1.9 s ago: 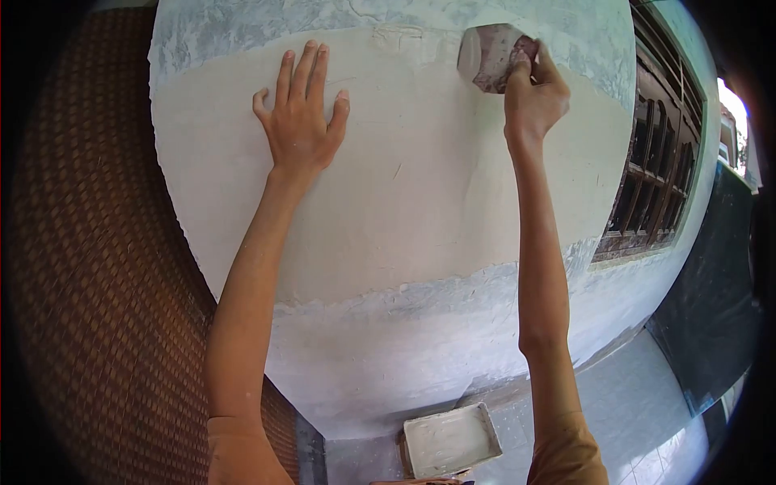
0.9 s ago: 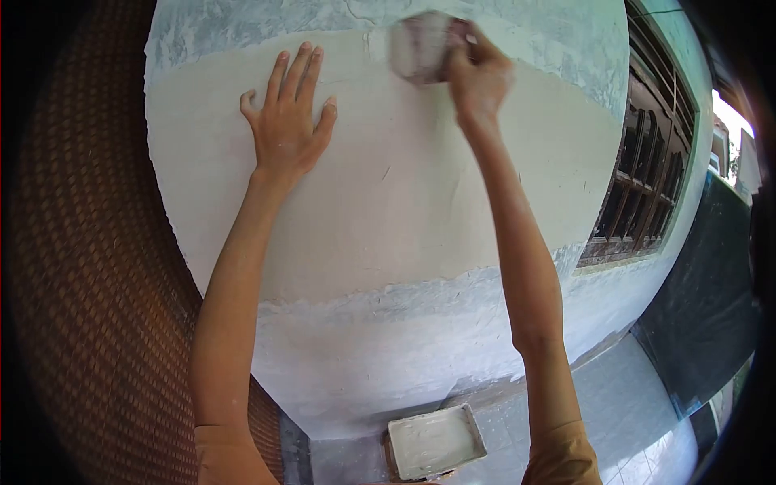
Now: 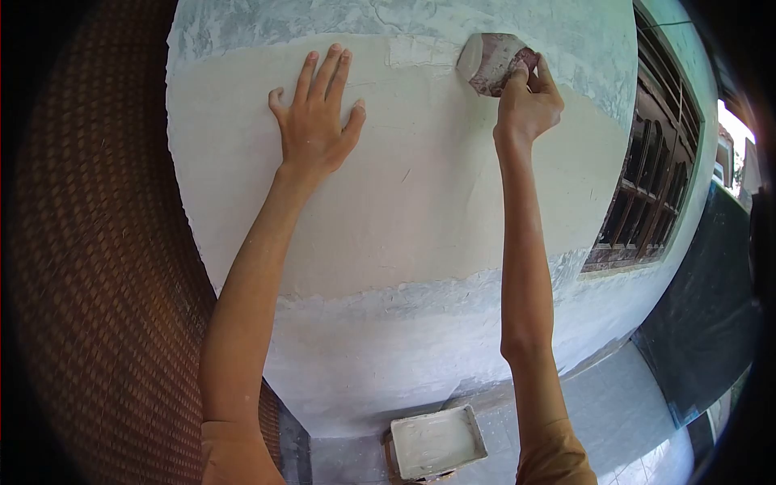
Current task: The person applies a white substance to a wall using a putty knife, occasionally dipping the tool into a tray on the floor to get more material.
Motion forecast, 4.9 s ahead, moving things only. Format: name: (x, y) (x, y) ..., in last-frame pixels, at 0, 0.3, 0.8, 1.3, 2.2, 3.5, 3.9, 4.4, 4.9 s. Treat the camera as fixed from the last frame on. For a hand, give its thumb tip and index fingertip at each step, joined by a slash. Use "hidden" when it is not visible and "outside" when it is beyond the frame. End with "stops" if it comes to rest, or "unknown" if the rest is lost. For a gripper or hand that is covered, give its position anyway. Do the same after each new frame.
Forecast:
maroon putty scraper: (495, 64) (457, 59) (468, 61) (460, 73) (417, 66) (430, 55) (426, 48) (463, 70) (511, 89)
right hand: (516, 61)/(520, 50) (486, 59)/(496, 44) (489, 59)/(502, 49) (485, 76)/(496, 60) (449, 64)/(462, 48) (460, 54)/(470, 38) (454, 46)/(468, 31) (491, 71)/(501, 58) (532, 91)/(540, 78)

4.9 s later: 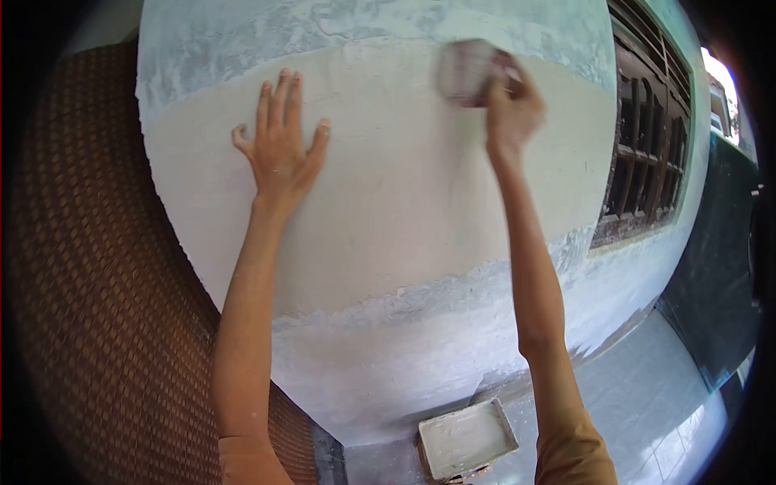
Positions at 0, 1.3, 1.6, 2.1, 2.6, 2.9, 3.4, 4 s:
maroon putty scraper: (474, 73) (468, 75) (395, 71) (457, 75) (481, 80) (417, 71) (456, 52) (505, 63)
right hand: (496, 70)/(502, 55) (488, 70)/(496, 55) (418, 65)/(428, 44) (480, 76)/(489, 60) (504, 80)/(507, 65) (460, 66)/(471, 48) (484, 50)/(494, 36) (527, 62)/(535, 48)

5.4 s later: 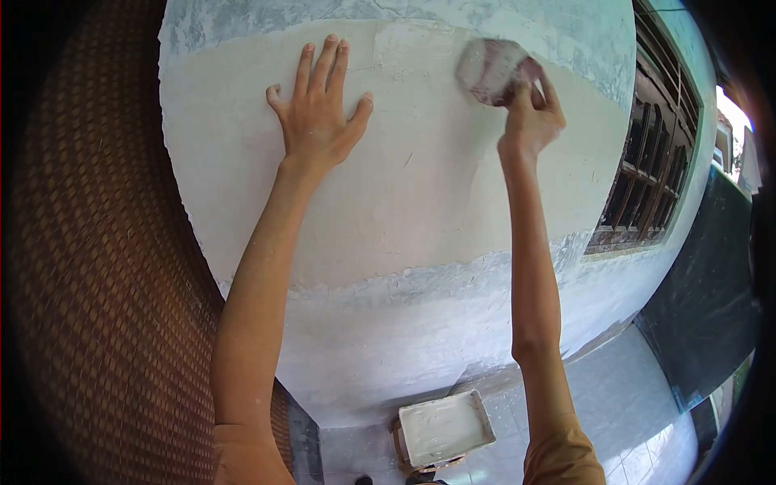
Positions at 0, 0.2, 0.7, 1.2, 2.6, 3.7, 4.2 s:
maroon putty scraper: (496, 72) (409, 60) (498, 186) (453, 423) (428, 449) (480, 318) (458, 136)
left hand: (360, 96)/(346, 45) (358, 95)/(344, 44) (369, 200)/(344, 146) (392, 455)/(381, 451) (406, 465)/(408, 467) (359, 338)/(349, 312) (310, 161)/(295, 119)
right hand: (521, 73)/(531, 62) (435, 54)/(447, 38) (524, 193)/(528, 179) (463, 420)/(459, 414) (429, 440)/(423, 439) (495, 339)/(492, 311) (475, 163)/(474, 141)

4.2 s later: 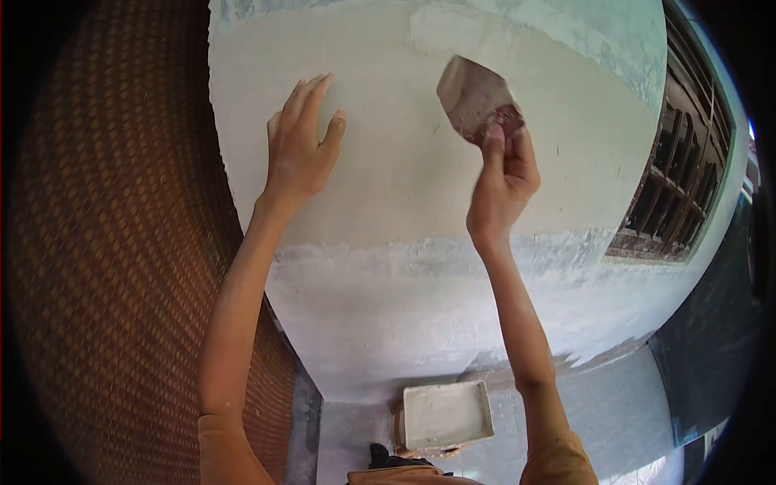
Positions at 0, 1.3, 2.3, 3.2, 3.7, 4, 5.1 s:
maroon putty scraper: (479, 102) (410, 52) (410, 10) (454, 32) (481, 25) (476, 26) (397, 15)
left hand: (339, 115)/(328, 78) (341, 68)/(345, 31) (332, 62)/(325, 21) stops
right hand: (493, 128)/(494, 109) (441, 83)/(423, 52) (430, 4)/outside (475, 28)/(492, 17) (505, 25)/(521, 14) (491, 21)/(500, 10) (427, 7)/outside

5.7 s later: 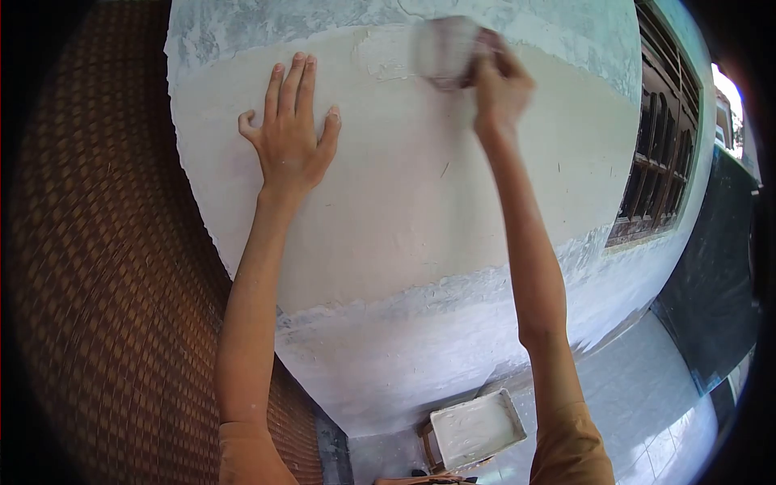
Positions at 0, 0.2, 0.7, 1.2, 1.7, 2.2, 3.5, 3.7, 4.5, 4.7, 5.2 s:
maroon putty scraper: (452, 52) (448, 56) (397, 66) (447, 75) (465, 50) (462, 45) (411, 36) (458, 48) (423, 55) (508, 60) (500, 49)
right hand: (484, 49)/(493, 37) (482, 54)/(493, 39) (428, 57)/(439, 40) (481, 72)/(491, 56) (494, 49)/(502, 42) (487, 45)/(492, 31) (448, 28)/(459, 12) (486, 46)/(495, 35) (458, 44)/(470, 32) (525, 57)/(534, 44) (521, 53)/(530, 38)

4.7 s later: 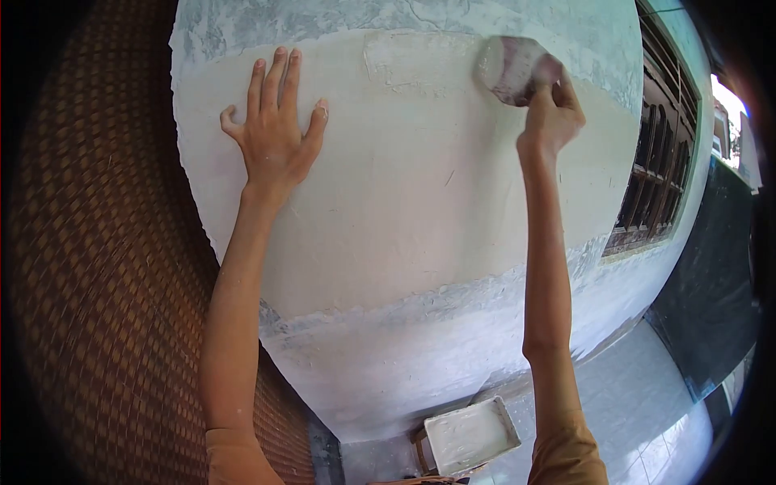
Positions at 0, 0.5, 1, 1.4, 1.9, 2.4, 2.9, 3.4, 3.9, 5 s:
maroon putty scraper: (515, 70) (508, 59) (416, 41) (424, 49) (443, 77) (490, 76) (490, 57) (533, 77) (531, 73) (483, 84)
right hand: (533, 68)/(542, 55) (529, 64)/(538, 50) (449, 32)/(463, 18) (457, 40)/(472, 28) (476, 73)/(487, 55) (516, 79)/(522, 66) (515, 53)/(524, 44) (544, 77)/(553, 66) (555, 78)/(561, 70) (509, 86)/(515, 73)

